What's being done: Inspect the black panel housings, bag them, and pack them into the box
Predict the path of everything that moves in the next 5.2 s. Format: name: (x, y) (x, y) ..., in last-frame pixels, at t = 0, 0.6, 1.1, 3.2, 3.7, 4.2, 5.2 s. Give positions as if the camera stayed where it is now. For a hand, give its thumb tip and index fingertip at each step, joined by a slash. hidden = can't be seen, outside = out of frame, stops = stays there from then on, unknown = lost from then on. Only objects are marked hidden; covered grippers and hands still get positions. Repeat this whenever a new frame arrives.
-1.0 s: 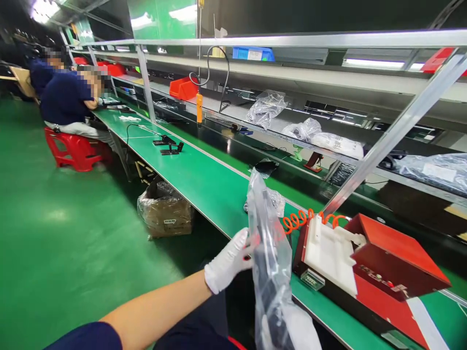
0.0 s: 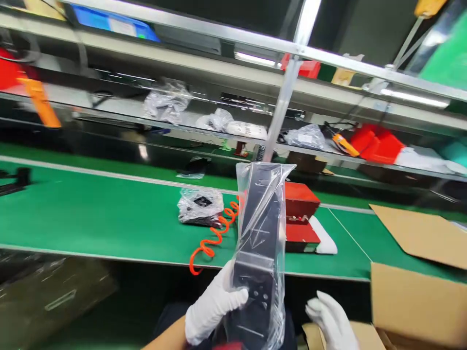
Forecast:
black panel housing: (258, 253) outside outside hidden outside outside hidden
clear plastic bag: (260, 248) outside outside hidden outside outside hidden
left hand: (254, 288)/(256, 258) outside outside (300, 345)/(296, 336) (270, 327)/(270, 317) (259, 321)/(261, 314) (259, 325)/(261, 319)
right hand: (312, 301)/(309, 294) outside outside unknown

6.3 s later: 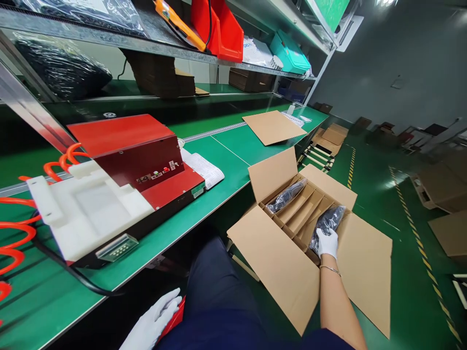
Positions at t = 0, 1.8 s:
left hand: (176, 305)/(180, 291) (199, 285)/(203, 273)

